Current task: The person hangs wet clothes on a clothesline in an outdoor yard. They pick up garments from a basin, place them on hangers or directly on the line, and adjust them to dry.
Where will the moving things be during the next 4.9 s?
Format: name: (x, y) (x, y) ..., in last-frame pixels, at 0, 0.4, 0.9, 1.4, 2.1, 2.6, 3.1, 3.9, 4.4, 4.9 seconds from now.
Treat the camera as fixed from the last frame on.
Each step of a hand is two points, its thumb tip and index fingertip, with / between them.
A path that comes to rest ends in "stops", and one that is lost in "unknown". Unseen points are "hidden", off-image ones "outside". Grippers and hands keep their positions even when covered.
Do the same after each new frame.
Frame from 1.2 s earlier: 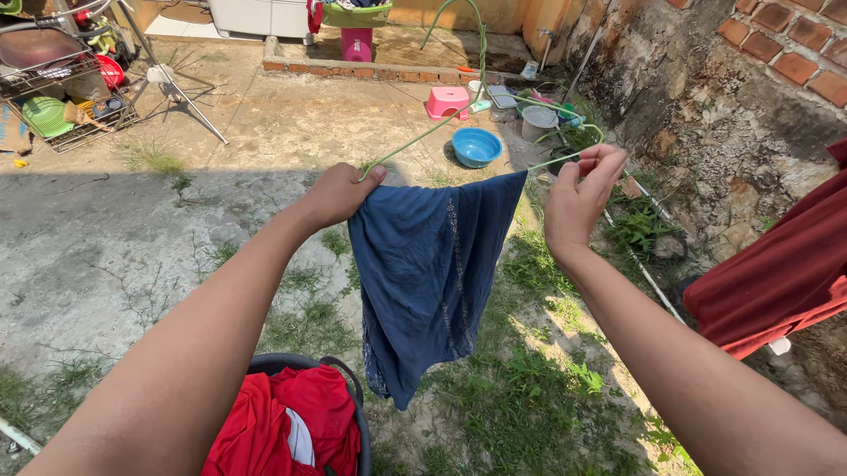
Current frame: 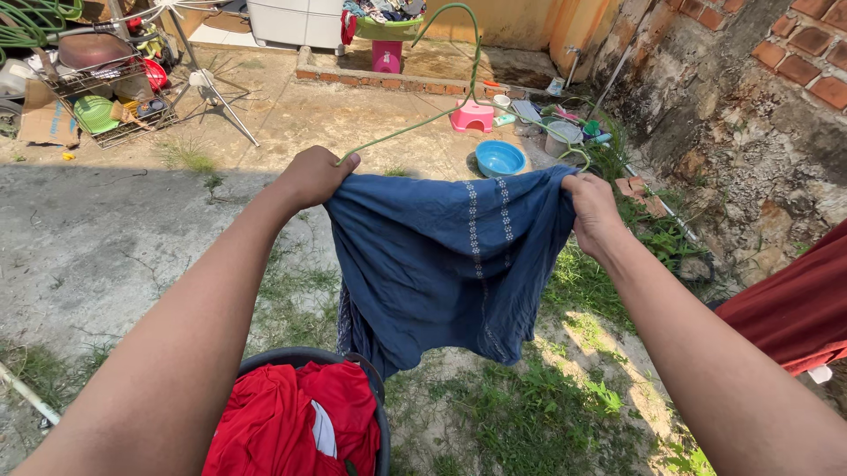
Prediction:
blue garment with white floral stripes: (443, 258) (442, 244) (434, 293) (454, 316) (466, 298) (466, 297) (450, 284) (400, 246) (337, 264) (122, 284)
green wire hanger: (471, 100) (471, 83) (538, 136) (513, 158) (531, 126) (548, 147) (515, 150) (392, 81) (266, 77) outside
left hand: (359, 155)/(330, 188) (356, 144)/(325, 176) (376, 195)/(365, 228) (400, 201)/(397, 188) (418, 244)/(411, 231) (394, 229)/(374, 212) (416, 212)/(380, 236) (321, 167)/(308, 200) (197, 162)/(169, 197) outside
right hand: (568, 178)/(570, 179) (545, 157)/(588, 129) (488, 128)/(496, 169) (465, 174)/(489, 197) (488, 122)/(503, 157) (503, 158)/(530, 175) (484, 152)/(494, 160) (532, 150)/(531, 135) (413, 125)/(409, 157) (81, 28)/(112, 82)

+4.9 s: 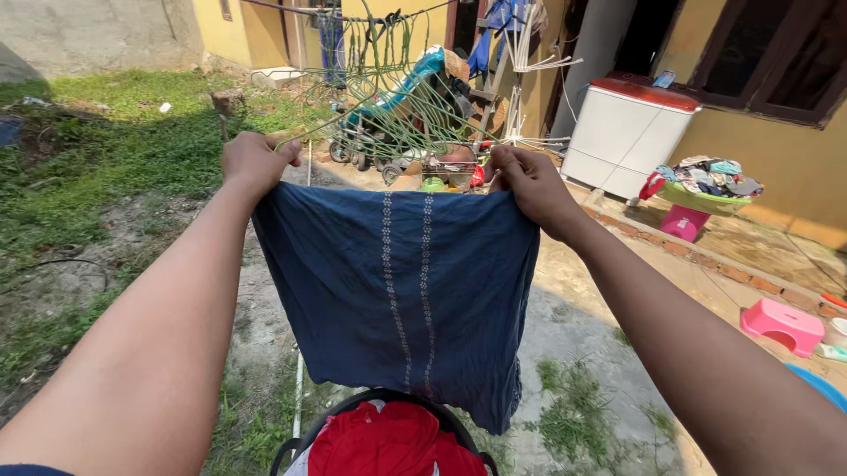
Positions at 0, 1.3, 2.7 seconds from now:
blue garment with white floral stripes: (404, 291) (208, 264) (190, 322)
green wire hanger: (384, 90) (128, 66) hidden
left hand: (298, 150)/(287, 161) (163, 206)/(112, 186) (385, 458)/(380, 428)
right hand: (497, 150)/(489, 180) (219, 128)/(227, 163) (469, 336)/(460, 337)

